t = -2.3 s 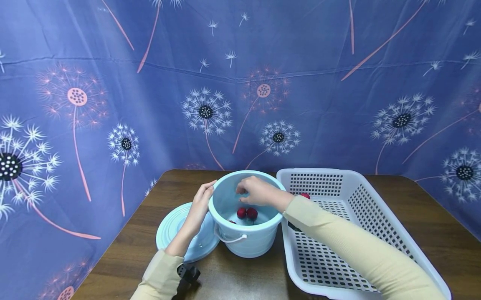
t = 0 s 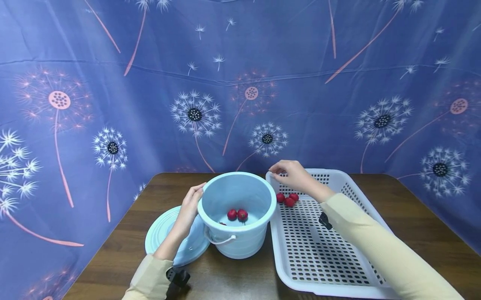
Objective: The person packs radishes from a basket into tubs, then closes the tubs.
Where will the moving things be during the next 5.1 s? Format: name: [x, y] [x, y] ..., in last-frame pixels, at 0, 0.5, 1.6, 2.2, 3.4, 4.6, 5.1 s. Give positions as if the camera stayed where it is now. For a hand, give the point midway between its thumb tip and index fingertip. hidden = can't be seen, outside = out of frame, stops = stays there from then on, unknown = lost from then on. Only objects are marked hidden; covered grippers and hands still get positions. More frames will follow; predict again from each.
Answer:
right hand: [275, 174] [287, 181] [293, 197] [293, 202] [295, 207] [294, 209] [294, 198]

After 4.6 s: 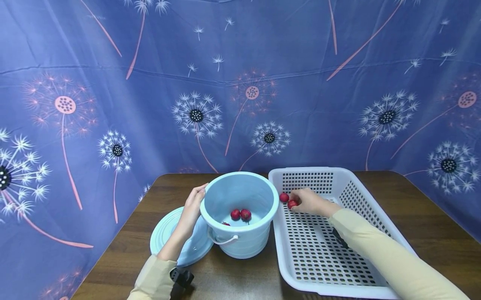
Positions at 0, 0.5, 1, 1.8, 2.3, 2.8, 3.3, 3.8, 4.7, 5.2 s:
small red radish: [292, 204] [293, 194] [292, 188] [283, 175] [272, 165] [254, 165] [236, 172] [227, 181] [224, 191] [225, 193]
right hand: [296, 208] [297, 197] [297, 189] [289, 174] [278, 165] [259, 165] [243, 172] [233, 181] [229, 191] [230, 195]

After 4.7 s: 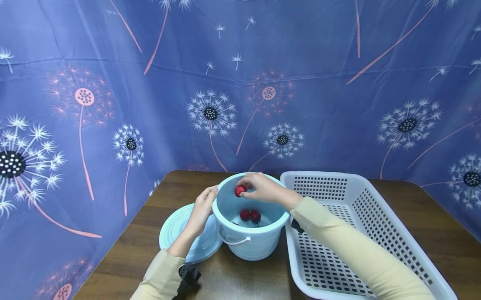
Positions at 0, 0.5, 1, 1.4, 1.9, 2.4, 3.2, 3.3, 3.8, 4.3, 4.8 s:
small red radish: [240, 192] [240, 194] [241, 198] [254, 225] stops
right hand: [242, 192] [243, 196] [244, 199] [245, 199] [245, 200] [245, 200] [247, 189] [249, 186] [261, 176] [278, 175] [295, 178]

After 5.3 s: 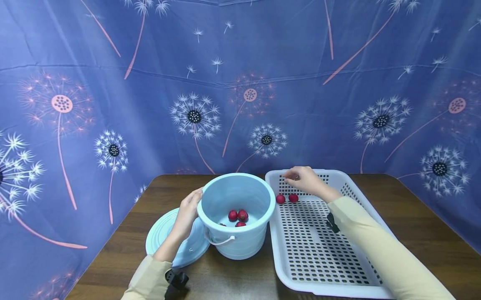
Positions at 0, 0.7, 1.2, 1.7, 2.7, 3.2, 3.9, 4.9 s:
small red radish: [293, 197] [293, 197] [293, 197] [292, 197] [292, 198] [292, 199] [294, 196] [285, 181]
right hand: [290, 179] [296, 188] [297, 194] [297, 197] [296, 201] [296, 203] [298, 200] [291, 183]

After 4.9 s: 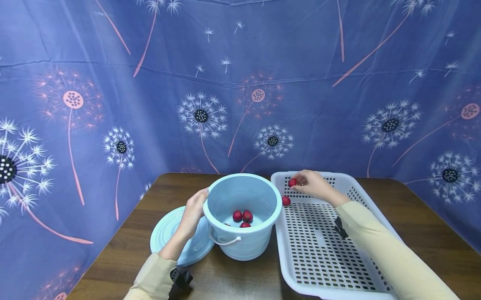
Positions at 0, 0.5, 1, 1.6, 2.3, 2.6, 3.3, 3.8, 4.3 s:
small red radish: [292, 182] [289, 175] [278, 171] [257, 173] [240, 181] [237, 188] [232, 196] [232, 201] [235, 224]
right hand: [297, 185] [293, 177] [283, 173] [261, 176] [243, 184] [239, 191] [233, 199] stops

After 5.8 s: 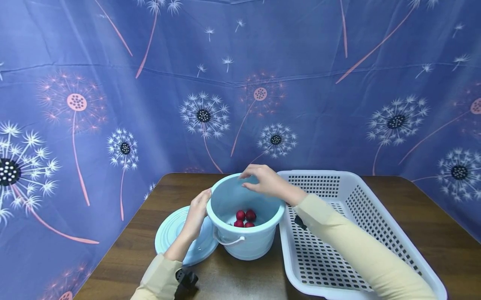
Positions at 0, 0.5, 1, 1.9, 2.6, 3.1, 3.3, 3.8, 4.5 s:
right hand: [245, 184] [262, 173] [283, 170] [292, 182] [293, 196] [294, 202] stops

